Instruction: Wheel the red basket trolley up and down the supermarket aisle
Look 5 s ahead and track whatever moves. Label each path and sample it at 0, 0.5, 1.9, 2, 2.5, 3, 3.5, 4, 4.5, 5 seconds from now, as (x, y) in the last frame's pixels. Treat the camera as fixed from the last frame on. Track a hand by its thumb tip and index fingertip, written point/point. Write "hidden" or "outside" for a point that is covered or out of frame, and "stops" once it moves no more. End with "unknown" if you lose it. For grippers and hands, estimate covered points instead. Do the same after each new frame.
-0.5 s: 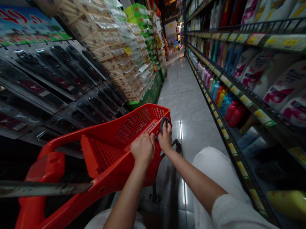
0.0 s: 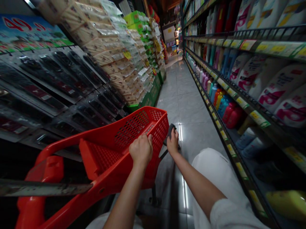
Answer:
red basket trolley: (121, 150) (122, 149) (113, 153) (113, 154) (113, 155) (112, 156) (112, 155) (112, 152) (112, 151) (114, 149)
dark grey cleaning cloth: (170, 132) (167, 138) (157, 120) (152, 129) (148, 135) (152, 141) (153, 137) (156, 133) (154, 140) (154, 143)
left hand: (149, 135)/(145, 137) (149, 136)/(146, 140) (128, 154)/(132, 151) (128, 154)/(133, 152) (136, 149)/(134, 153) (138, 148)/(135, 153) (138, 146)/(135, 152) (136, 145)/(133, 151) stops
right hand: (170, 137)/(172, 126) (168, 145)/(168, 133) (163, 131)/(154, 121) (159, 139)/(148, 127) (156, 147)/(145, 134) (158, 151)/(150, 137) (158, 147)/(147, 135) (157, 139)/(157, 127) (157, 148)/(154, 133) (159, 150)/(153, 137)

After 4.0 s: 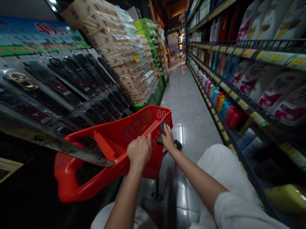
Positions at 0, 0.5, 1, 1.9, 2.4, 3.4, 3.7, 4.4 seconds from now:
red basket trolley: (127, 141) (127, 140) (129, 139) (131, 136) (133, 134) stops
dark grey cleaning cloth: (163, 129) (161, 135) (162, 138) (163, 134) (162, 140) (162, 149) (156, 145) (169, 140)
left hand: (149, 136)/(144, 142) (148, 135)/(144, 142) (149, 134)/(143, 141) (151, 132)/(145, 139) (154, 128)/(147, 135) (151, 127)/(148, 133) (151, 128)/(147, 133) (151, 130)/(147, 136)
right hand: (164, 135)/(164, 124) (164, 142)/(161, 129) (166, 145)/(161, 132) (164, 141)/(163, 129) (162, 146)/(161, 134) (163, 157)/(161, 142) (155, 159)/(154, 143) (167, 142)/(170, 133)

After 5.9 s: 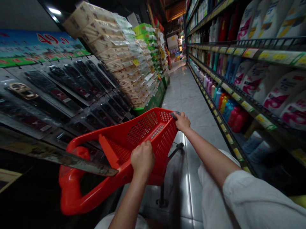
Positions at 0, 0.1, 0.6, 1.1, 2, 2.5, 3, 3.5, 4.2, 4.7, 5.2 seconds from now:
red basket trolley: (131, 144) (131, 145) (129, 146) (129, 145) (132, 141) stops
dark grey cleaning cloth: (175, 116) (175, 116) (166, 132) (160, 138) (171, 141) (174, 143) (167, 150) (159, 157) (165, 154) (159, 152) (167, 139)
left hand: (147, 147)/(148, 147) (147, 148)/(148, 148) (145, 147)/(146, 149) (150, 141)/(147, 146) stops
right hand: (178, 120)/(174, 113) (179, 120)/(175, 112) (170, 138)/(165, 126) (162, 147)/(158, 134) (170, 145)/(171, 133) (174, 149)/(175, 136) (168, 157)/(166, 143) (162, 168)/(155, 156) (165, 165)/(164, 149) (159, 166)/(159, 148) (168, 148)/(168, 133)

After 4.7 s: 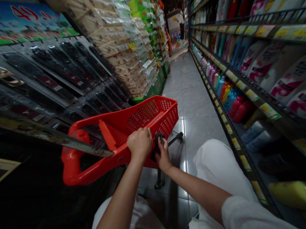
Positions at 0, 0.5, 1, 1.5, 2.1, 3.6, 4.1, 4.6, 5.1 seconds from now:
red basket trolley: (132, 129) (131, 130) (130, 133) (127, 135) (112, 149) (113, 148) (119, 139) (123, 134) (126, 132)
dark grey cleaning cloth: (158, 142) (165, 129) (159, 122) (156, 123) (151, 128) (155, 130) (156, 130) (163, 125) (154, 131)
left hand: (148, 129)/(146, 135) (147, 130)/(145, 135) (145, 135)/(146, 135) (131, 153)/(137, 141) (77, 178)/(80, 165) (58, 132)/(99, 138) (70, 123)/(106, 130) (75, 119)/(109, 127) (81, 113)/(111, 125)
right hand: (157, 156)/(158, 139) (166, 138)/(166, 123) (166, 130)/(155, 119) (161, 132)/(149, 124) (158, 138)/(146, 124) (161, 139)/(150, 124) (161, 138)/(152, 126) (167, 131)/(161, 118) (154, 141)/(152, 127)

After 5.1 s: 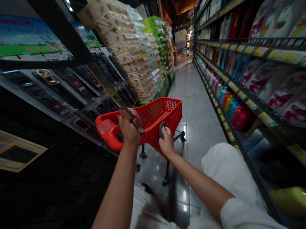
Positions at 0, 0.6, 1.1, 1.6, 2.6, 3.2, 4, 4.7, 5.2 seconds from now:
red basket trolley: (146, 123) (147, 122) (148, 121) (150, 120) (154, 117) (156, 117) (153, 117) (150, 117) (146, 119)
dark grey cleaning cloth: (162, 130) (157, 135) (168, 128) (165, 139) (164, 141) (171, 143) (163, 144) (153, 130) (155, 121)
left hand: (118, 105)/(135, 117) (119, 103)/(135, 115) (120, 102)/(136, 114) (121, 101)/(136, 113) (117, 100)/(138, 110) (116, 99)/(138, 111) (124, 97)/(138, 110) (124, 100)/(138, 111) (123, 101)/(138, 111)
right hand: (161, 139)/(160, 126) (162, 142)/(154, 130) (170, 134)/(166, 123) (170, 148)/(162, 140) (164, 147)/(164, 136) (170, 146)/(171, 137) (163, 155)/(160, 141) (157, 142)/(148, 129) (161, 128)/(150, 119)

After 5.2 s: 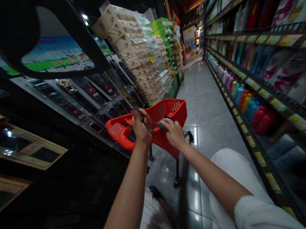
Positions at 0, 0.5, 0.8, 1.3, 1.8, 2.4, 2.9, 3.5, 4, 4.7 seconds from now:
red basket trolley: (153, 125) (152, 127) (150, 129) (151, 129) (154, 127) (157, 125) (161, 124) (162, 123) (161, 124) (160, 125)
dark grey cleaning cloth: (163, 125) (170, 120) (164, 125) (167, 144) (176, 154) (177, 156) (178, 151) (172, 139) (174, 133) (171, 134)
left hand: (130, 107)/(145, 116) (129, 111)/(144, 119) (128, 113)/(143, 120) (125, 111)/(141, 119) (127, 107)/(142, 116) (125, 108)/(140, 119) stops
right hand: (169, 132)/(158, 122) (175, 125)/(166, 118) (169, 132)/(159, 122) (170, 153)/(160, 142) (179, 164)/(171, 150) (179, 164)/(176, 150) (177, 154)/(176, 142) (171, 145)/(174, 134) (175, 136)/(176, 127) (173, 139)/(169, 129)

